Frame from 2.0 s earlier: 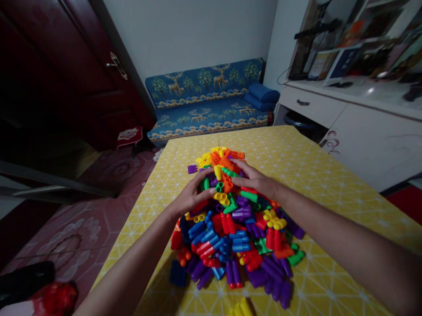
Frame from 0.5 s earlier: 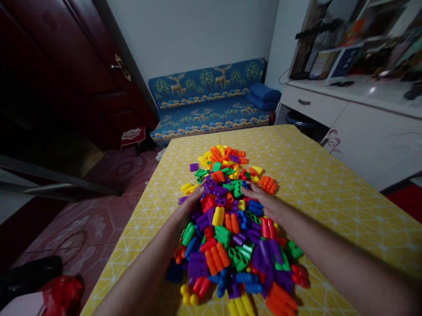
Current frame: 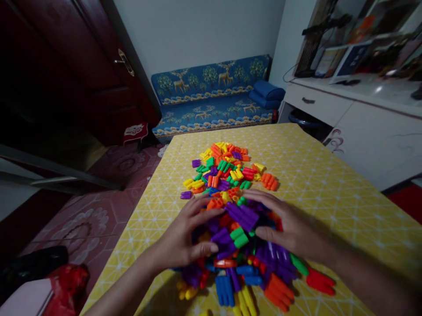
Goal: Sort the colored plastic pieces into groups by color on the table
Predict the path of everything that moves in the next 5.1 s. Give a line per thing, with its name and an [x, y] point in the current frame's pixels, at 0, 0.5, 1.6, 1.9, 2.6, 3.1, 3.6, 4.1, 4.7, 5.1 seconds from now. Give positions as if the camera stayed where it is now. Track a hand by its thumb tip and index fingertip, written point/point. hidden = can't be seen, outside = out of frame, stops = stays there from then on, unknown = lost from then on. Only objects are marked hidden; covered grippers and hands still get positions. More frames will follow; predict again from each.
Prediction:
pile of colored plastic pieces: [234, 226] [231, 222] [224, 202] [224, 203] [227, 204] [223, 206] [225, 205] stops
left hand: [216, 249]/[220, 210] [216, 303]/[230, 287] [228, 208]/[229, 192] [225, 208]/[228, 198] [208, 200]/[202, 183] [190, 192]/[185, 188] [211, 203]/[210, 192] [221, 210]/[219, 194] [220, 209]/[217, 198] [219, 207]/[218, 194]

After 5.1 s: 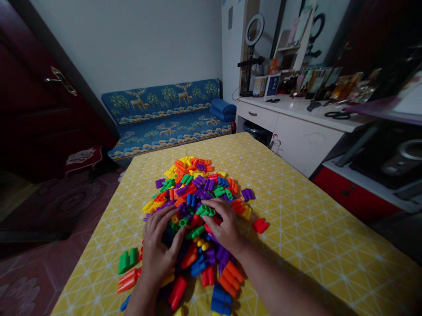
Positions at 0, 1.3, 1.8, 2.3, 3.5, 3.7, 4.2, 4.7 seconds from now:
left hand: [182, 227]/[180, 213] [141, 229]/[138, 223] [145, 225]/[146, 218] [147, 222]/[150, 216] unknown
right hand: [206, 216]/[202, 204] [251, 183]/[250, 181] [235, 189]/[236, 182] [233, 190]/[234, 184] [230, 192]/[231, 186] stops

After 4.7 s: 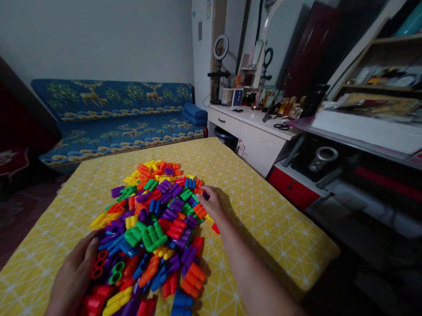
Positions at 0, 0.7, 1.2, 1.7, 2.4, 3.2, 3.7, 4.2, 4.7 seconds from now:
pile of colored plastic pieces: [152, 231] [152, 231] [152, 231] [152, 231] [151, 233] [159, 240] [160, 242] [156, 232] [156, 223]
right hand: [198, 194]/[199, 189] [197, 194]/[199, 188] [198, 194]/[199, 188] [197, 195]/[199, 188] [191, 203]/[191, 191] [160, 226]/[162, 192] [213, 252]/[212, 211] [179, 245]/[179, 205] [166, 212]/[177, 187]

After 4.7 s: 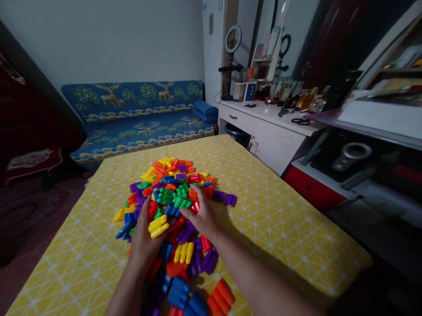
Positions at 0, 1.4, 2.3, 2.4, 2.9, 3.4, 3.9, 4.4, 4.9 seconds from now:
left hand: [173, 217]/[151, 196] [173, 221]/[157, 201] stops
right hand: [182, 209]/[191, 185] [183, 210]/[183, 196] stops

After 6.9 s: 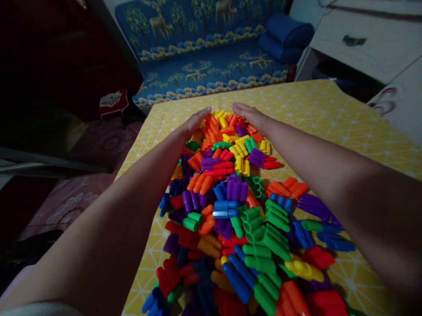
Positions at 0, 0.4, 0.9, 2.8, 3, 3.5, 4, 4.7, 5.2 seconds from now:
pile of colored plastic pieces: [233, 213] [235, 218] [241, 283] outside [225, 267] [217, 246] [202, 212] [201, 240] [192, 223]
left hand: [212, 107]/[213, 112] [223, 120]/[226, 133] [226, 307]/[231, 244] outside/[184, 244] outside/[134, 288] [181, 295]/[160, 230] unknown
right hand: [230, 106]/[229, 106] [219, 122]/[215, 129] [211, 296]/[197, 239] outside/[286, 245] outside/[414, 298] [258, 262]/[266, 224] [213, 219]/[212, 181] outside/[291, 290] outside/[245, 248]

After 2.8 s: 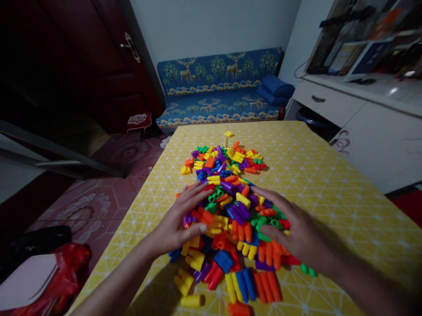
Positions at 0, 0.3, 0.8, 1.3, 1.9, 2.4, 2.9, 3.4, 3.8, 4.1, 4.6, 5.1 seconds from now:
pile of colored plastic pieces: [229, 219] [227, 219] [222, 211] [212, 196] [213, 205] [207, 197] [205, 192] [202, 195] [202, 196] [199, 198] [204, 199] [205, 199]
left hand: [207, 227]/[209, 191] [181, 295]/[175, 223] [198, 239]/[190, 196] unknown
right hand: [262, 220]/[256, 189] [317, 285]/[330, 238] [247, 229]/[251, 196] [218, 202]/[220, 176] [258, 287]/[263, 228] [220, 260]/[239, 212] [253, 208]/[251, 190] [258, 153]/[263, 147] [235, 152]/[228, 149] [224, 162]/[218, 156] [228, 133]/[229, 131] [221, 145]/[220, 145]

